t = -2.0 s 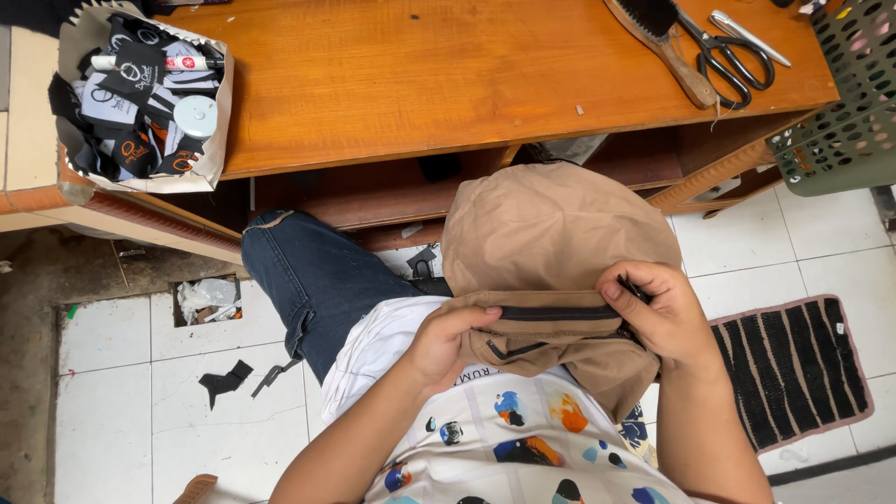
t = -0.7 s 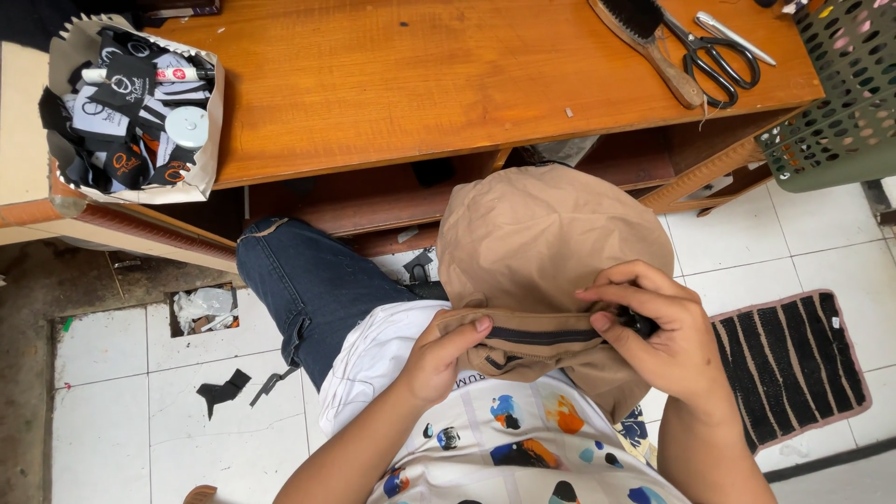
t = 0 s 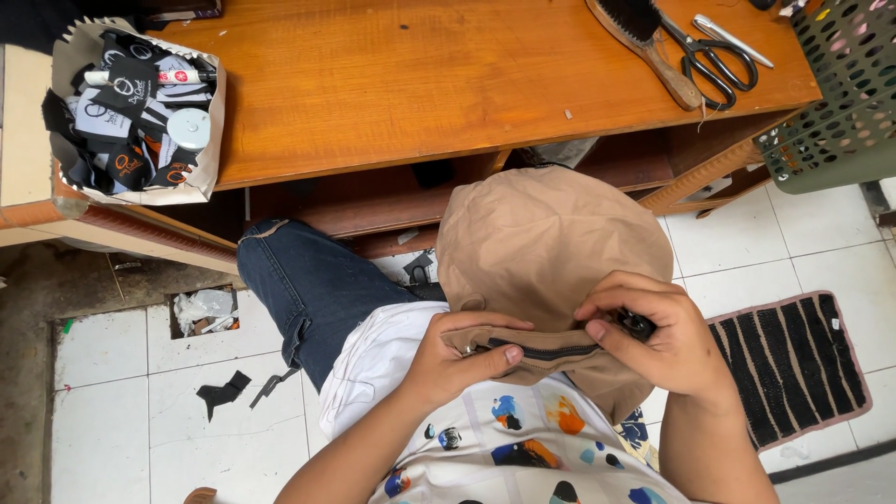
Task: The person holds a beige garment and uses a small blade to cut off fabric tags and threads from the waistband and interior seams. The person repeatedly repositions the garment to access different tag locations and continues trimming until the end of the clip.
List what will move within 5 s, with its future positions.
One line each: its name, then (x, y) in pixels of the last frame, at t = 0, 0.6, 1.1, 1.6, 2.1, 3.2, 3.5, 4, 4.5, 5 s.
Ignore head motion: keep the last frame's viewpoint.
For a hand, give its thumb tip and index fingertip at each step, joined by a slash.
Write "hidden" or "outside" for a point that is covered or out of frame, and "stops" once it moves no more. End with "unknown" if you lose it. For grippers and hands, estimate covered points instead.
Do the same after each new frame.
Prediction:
small black thread snips: (636, 323) (634, 331) (580, 368) (589, 336) (568, 337) (578, 341) (548, 347) (540, 348) (581, 347) (584, 347)
left hand: (521, 354)/(526, 325) (530, 367)/(526, 333) (533, 350)/(535, 341) stops
right hand: (587, 318)/(581, 322) (598, 316)/(590, 336) (539, 350)/(536, 333) (539, 324)/(538, 328) (525, 334)/(525, 333) (568, 345)/(543, 302) (538, 348)/(529, 324) (535, 346)/(522, 320) (532, 351)/(535, 332) (551, 329)/(545, 333)

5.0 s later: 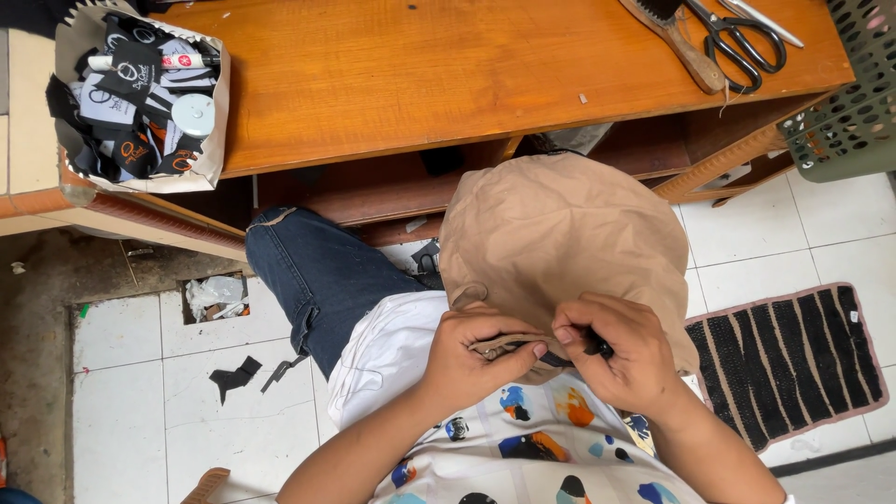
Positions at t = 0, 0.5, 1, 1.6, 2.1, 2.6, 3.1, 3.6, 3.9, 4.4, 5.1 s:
small black thread snips: (595, 343) (568, 349) (566, 352) (598, 314) (601, 301) (584, 353) (583, 346) (595, 323) (597, 308) (578, 324) (577, 312)
left hand: (544, 343)/(543, 335) (536, 341)/(542, 336) (532, 338)/(543, 338) (525, 331)/(535, 331) (548, 350)/(540, 340) (538, 334)/(536, 334) (538, 332)/(535, 328) (515, 334)/(526, 325) (516, 330)/(526, 326) stops
right hand: (561, 325)/(555, 328) (547, 333)/(543, 335) (553, 333)/(543, 337) (572, 307)/(562, 323) (567, 304)/(565, 318) (539, 343)/(537, 344) (539, 350)/(537, 331) (556, 329)/(551, 317) (558, 300)/(552, 319) (538, 329)/(536, 327) (546, 316)/(543, 323)

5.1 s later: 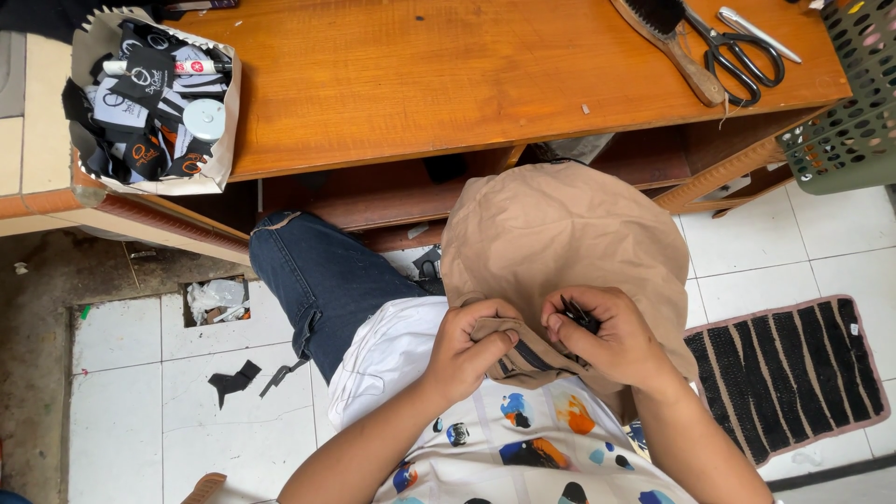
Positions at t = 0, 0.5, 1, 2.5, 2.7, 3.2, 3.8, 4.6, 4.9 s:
small black thread snips: (580, 316) (576, 317) (569, 345) (565, 340) (565, 341) (578, 318) (585, 317) (575, 321) (576, 327)
left hand: (518, 329)/(525, 335) (519, 331)/(521, 345) (526, 329)/(527, 329) (519, 327)/(523, 327) (517, 328)/(521, 327) (504, 309)/(511, 335) (488, 295)/(496, 351) (537, 327)/(531, 309) (533, 327)/(530, 317)
right hand: (548, 320)/(546, 327) (536, 317)/(536, 314) (540, 330)/(527, 305) (538, 321)/(519, 309) (536, 319)/(518, 308) (558, 307)/(536, 298) (545, 310)/(539, 315) (538, 320)/(539, 321) (554, 336)/(546, 311)

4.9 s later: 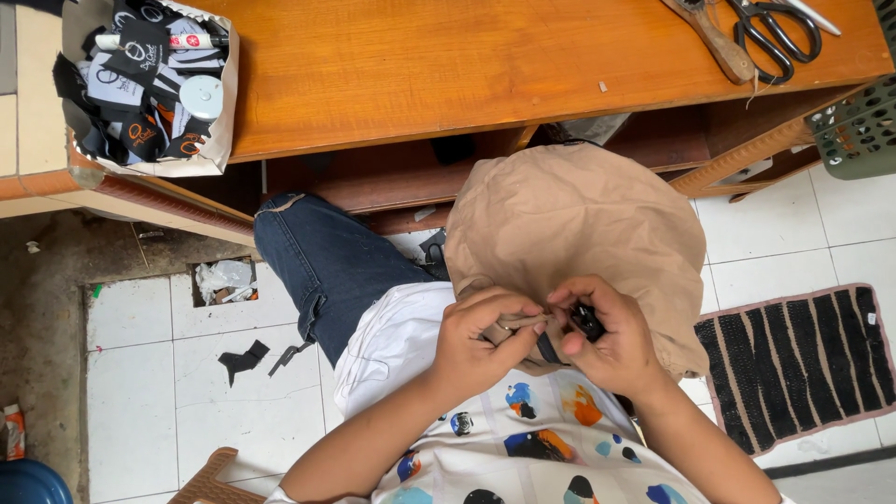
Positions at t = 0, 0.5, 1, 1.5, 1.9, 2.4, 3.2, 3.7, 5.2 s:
small black thread snips: (587, 321) (558, 330) (547, 320) (544, 318) (565, 333) (551, 321) (554, 323) (549, 320) (618, 288)
left hand: (542, 320)/(538, 310) (539, 319)/(543, 316) (534, 317)/(529, 319) (532, 316)/(523, 320) (535, 313)/(523, 319) (535, 312)/(523, 319) (532, 313)/(523, 319) (535, 313)/(526, 320) (395, 241)/(374, 236)
right hand: (563, 330)/(555, 303) (558, 329)/(550, 312) (547, 324)/(544, 307) (547, 323)/(545, 309) (549, 322)/(547, 307) (550, 319)/(546, 308) (545, 321)/(542, 309) (546, 319)/(545, 310) (587, 295)/(580, 294)

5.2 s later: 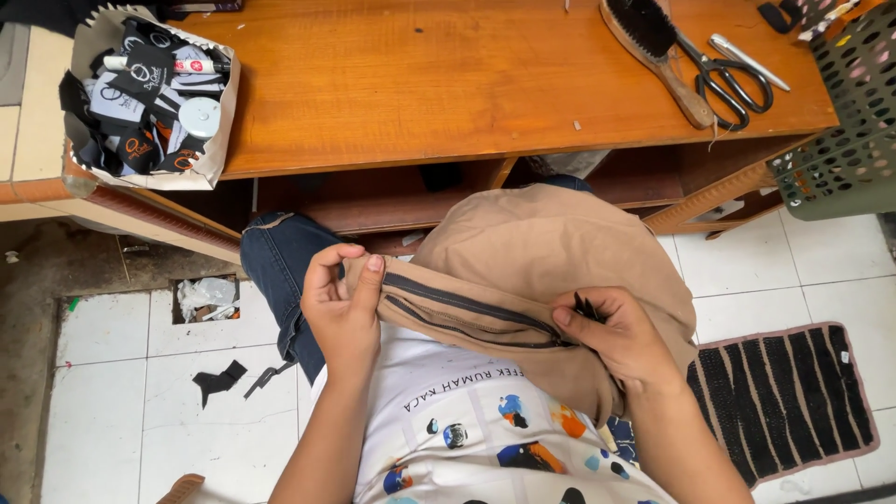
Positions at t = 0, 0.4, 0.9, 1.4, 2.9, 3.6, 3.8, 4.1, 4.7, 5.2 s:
beige zippered garment: (553, 280) (554, 279) (532, 275) (517, 282) (524, 279) (517, 276) (518, 276) (517, 270) stops
small black thread snips: (587, 309) (595, 318) (633, 313) (618, 306) (502, 374) (507, 345) (516, 349) (526, 345) (476, 332) (476, 335)
left hand: (374, 256)/(354, 251) (406, 272)/(376, 257) (435, 321)/(437, 288) (430, 308)/(422, 314) (431, 309)/(431, 282) (475, 358)/(457, 303) (479, 357)/(474, 324) (463, 338)/(467, 320) (461, 337)/(466, 331) (464, 337)/(468, 331)
right hand: (558, 316)/(551, 314) (561, 317)/(559, 318) (598, 306)/(596, 302) (590, 274)/(594, 268) (466, 363)/(464, 345) (483, 325)/(476, 336) (482, 330)/(482, 338) (496, 341)/(494, 329) (479, 331)/(468, 322) (484, 332)/(463, 325)

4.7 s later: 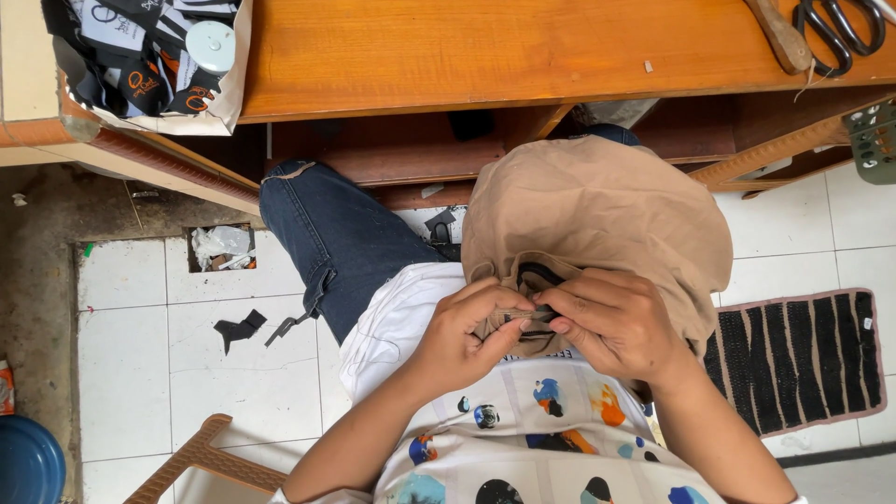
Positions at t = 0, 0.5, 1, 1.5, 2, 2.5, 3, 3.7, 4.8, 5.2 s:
small black thread snips: (547, 314) (543, 315) (545, 314) (546, 314) (539, 313) (537, 313) (534, 314) (622, 311) (595, 309) (632, 298)
left hand: (527, 316)/(534, 310) (529, 316)/(535, 310) (529, 314)/(536, 309) (527, 315)/(533, 312) (524, 316)/(532, 310) (526, 319)/(532, 312) (525, 318)/(528, 314) (523, 317)/(521, 257) (525, 326)/(486, 232) (526, 321)/(519, 292)
right hand: (554, 313)/(537, 301) (554, 312)/(527, 302) (555, 307)/(530, 304) (541, 312)/(530, 296) (538, 311)/(538, 320) (538, 310)/(543, 327) (537, 310)/(543, 328) (578, 321)/(574, 300) (543, 308)/(559, 273) (577, 285)/(602, 280)

